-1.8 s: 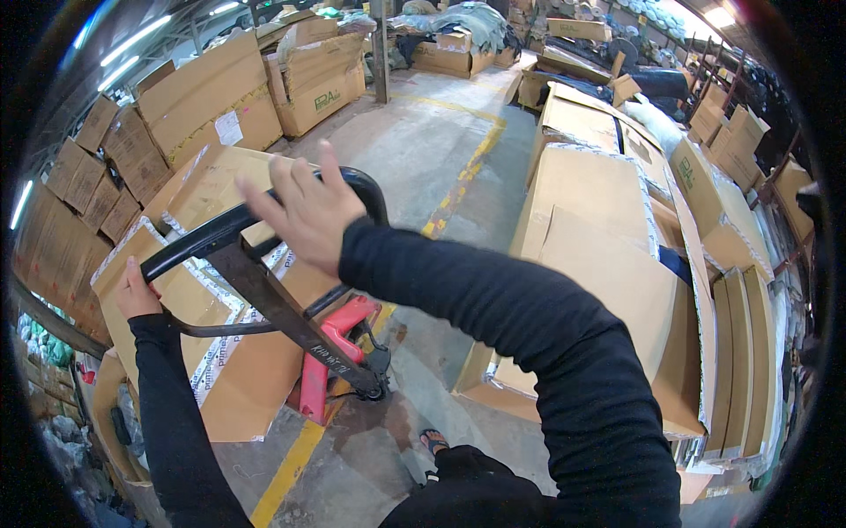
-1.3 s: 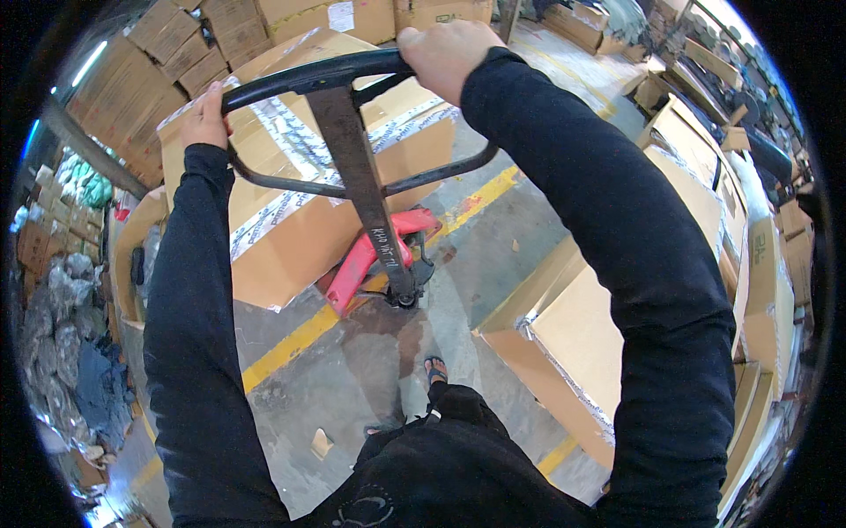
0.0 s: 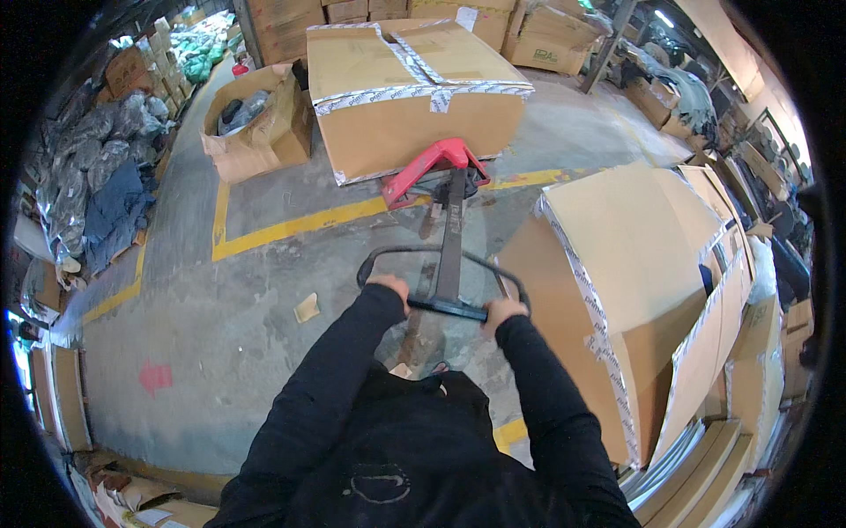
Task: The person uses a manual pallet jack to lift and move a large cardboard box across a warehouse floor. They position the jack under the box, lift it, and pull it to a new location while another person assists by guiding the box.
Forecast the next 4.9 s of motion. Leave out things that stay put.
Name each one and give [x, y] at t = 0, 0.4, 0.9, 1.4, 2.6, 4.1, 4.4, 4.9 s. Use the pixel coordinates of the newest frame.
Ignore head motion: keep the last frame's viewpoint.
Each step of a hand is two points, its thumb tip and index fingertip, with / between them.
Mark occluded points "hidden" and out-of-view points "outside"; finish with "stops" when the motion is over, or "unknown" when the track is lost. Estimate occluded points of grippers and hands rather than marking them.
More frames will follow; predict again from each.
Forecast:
red manual pallet jack: [452, 172] [427, 180] [292, 189] [212, 322] [118, 364] [52, 308] [42, 281] [29, 302]
left hand: [407, 313]/[395, 296] [372, 360]/[356, 344] [188, 280]/[190, 244] [140, 413]/[157, 392] [99, 403]/[103, 399] [52, 306]/[58, 295] [36, 270]/[43, 264] [29, 275]/[35, 266]
right hand: [485, 332]/[487, 321] [471, 381]/[477, 372] [287, 423]/[310, 424] [202, 484]/[210, 485] [122, 463]/[127, 467] [49, 332]/[51, 335] [35, 320]/[33, 321] [29, 343]/[29, 346]

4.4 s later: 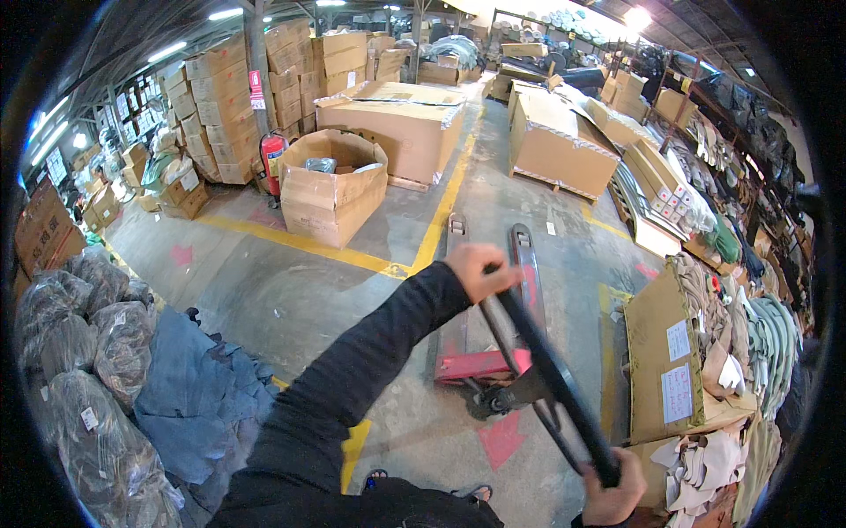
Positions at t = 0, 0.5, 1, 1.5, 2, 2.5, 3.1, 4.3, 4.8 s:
red manual pallet jack: [500, 367] [608, 364] [608, 366] [533, 341] [401, 261] [420, 188] [482, 146] [602, 169] [604, 146]
left hand: [525, 282]/[496, 279] [520, 380]/[466, 362] [571, 510]/[535, 495] [325, 387]/[287, 364] [242, 161]/[237, 150] [351, 96]/[352, 94] [492, 95]/[492, 94] [622, 130]/[622, 127] [604, 116]/[603, 111]
right hand: [587, 465]/[605, 448] [675, 390]/[681, 387] [649, 314]/[657, 311] [516, 234]/[527, 222] [424, 162]/[436, 160] [448, 123]/[456, 122] [530, 123]/[537, 124] [675, 174]/[677, 176] [640, 138]/[643, 138]

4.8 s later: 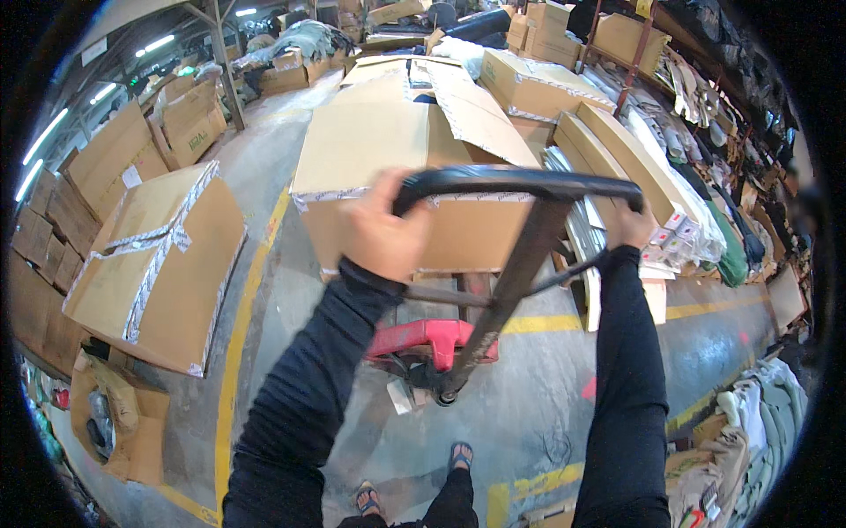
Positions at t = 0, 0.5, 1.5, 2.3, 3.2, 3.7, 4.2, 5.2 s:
red manual pallet jack: [442, 341] [480, 268] [406, 335] [411, 323] [397, 331] [403, 323] [395, 327] [401, 330]
large cardboard box with a loose flap and wooden pallet base: [416, 178] [416, 178] [383, 231] [396, 224] [381, 230] [387, 223] [375, 235] [399, 227]
left hand: [416, 204]/[408, 174] [290, 324]/[292, 320] outside outside outside outside outside outside
right hand: [618, 195]/[625, 191] [557, 320]/[560, 322] [480, 506]/[490, 477] [517, 349]/[519, 343] [476, 469]/[491, 447] [463, 515]/[476, 496] [475, 408]/[490, 394] [453, 514]/[477, 497]

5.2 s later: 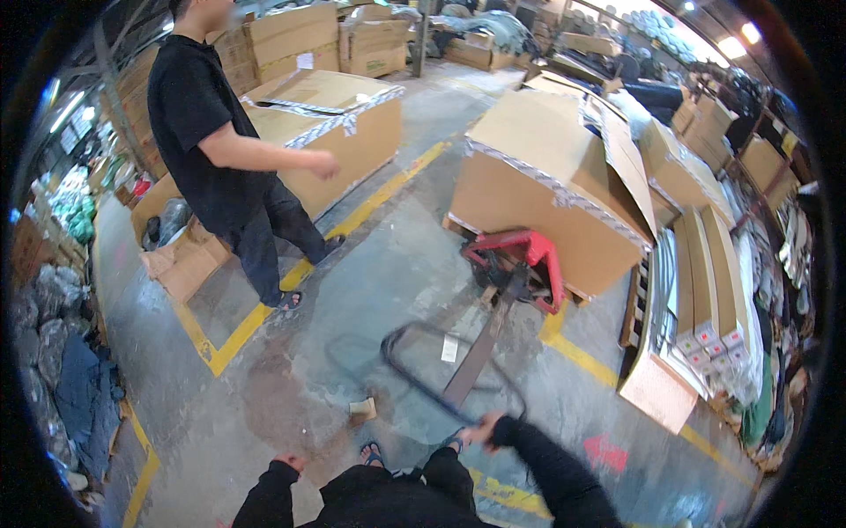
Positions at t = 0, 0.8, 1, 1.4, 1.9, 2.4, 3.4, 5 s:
red manual pallet jack: [518, 261] [535, 257] [544, 252] [539, 253] [539, 253] [573, 268] [566, 271] [506, 259]
large cardboard box with a loose flap and wooden pallet base: [555, 191] [569, 185] [569, 187] [573, 188] [569, 188] [607, 210] [603, 208] [534, 184]
left hand: [305, 461]/[301, 467] [451, 311]/[440, 295] [506, 247]/[487, 249] [454, 370]/[438, 359] [422, 405]/[407, 402] [484, 236]/[471, 238] [384, 384]/[377, 374] [390, 413]/[388, 390]
right hand: [462, 434]/[485, 435] [512, 402]/[523, 401] [580, 329]/[594, 326] [453, 451]/[468, 437] [472, 458]/[486, 449] [570, 328]/[578, 321] [431, 452]/[441, 446] [459, 448]/[473, 442]

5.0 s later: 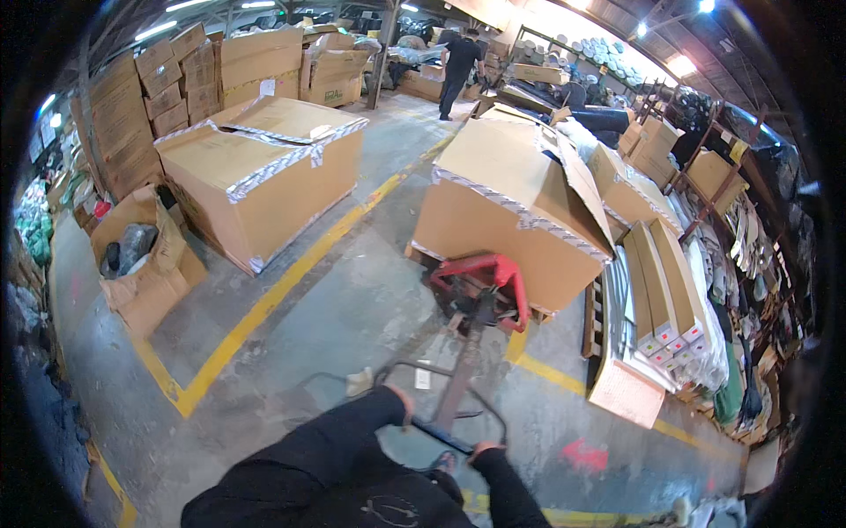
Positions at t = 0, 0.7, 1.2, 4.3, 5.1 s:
red manual pallet jack: [492, 281] [458, 309] [519, 359] [623, 347] [669, 300]
large cardboard box with a loose flap and wooden pallet base: [516, 211] [483, 229] [557, 264] [587, 258] [658, 264]
left hand: [398, 438]/[390, 417] [359, 435]/[359, 419] [427, 497]/[421, 470] [685, 273]/[681, 269] [664, 232]/[663, 226]
right hand: [466, 463]/[476, 456] [440, 481]/[450, 470] [553, 517]/[562, 500] [735, 348]/[738, 348] [708, 267]/[704, 271]

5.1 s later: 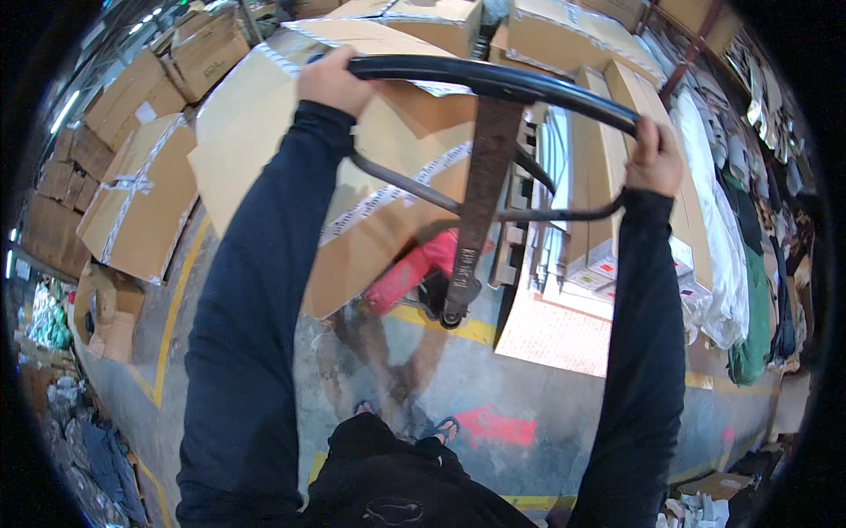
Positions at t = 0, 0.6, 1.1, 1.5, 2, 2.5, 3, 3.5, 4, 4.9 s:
red manual pallet jack: [443, 261] [421, 187] [418, 128] [422, 70] [393, 73] [379, 44] [412, 15] [333, 137] [328, 162] [287, 106]
large cardboard box with a loose flap and wooden pallet base: [357, 178] [311, 112] [316, 71] [353, 31] [328, 43] [320, 17] outside [268, 94] [242, 110] [232, 58]
left hand: [384, 75]/[364, 67] [391, 24]/[379, 26] [392, 6]/[383, 7] [372, 1]/[362, 3] outside outside [340, 6]/[328, 4] [369, 10]/[356, 25] [337, 251]/[335, 249] [243, 170]/[232, 160]
right hand: [648, 127]/[644, 140] [602, 39]/[600, 50] [568, 10]/[565, 19] outside outside outside outside outside [454, 269]/[469, 254] [379, 174]/[411, 161]

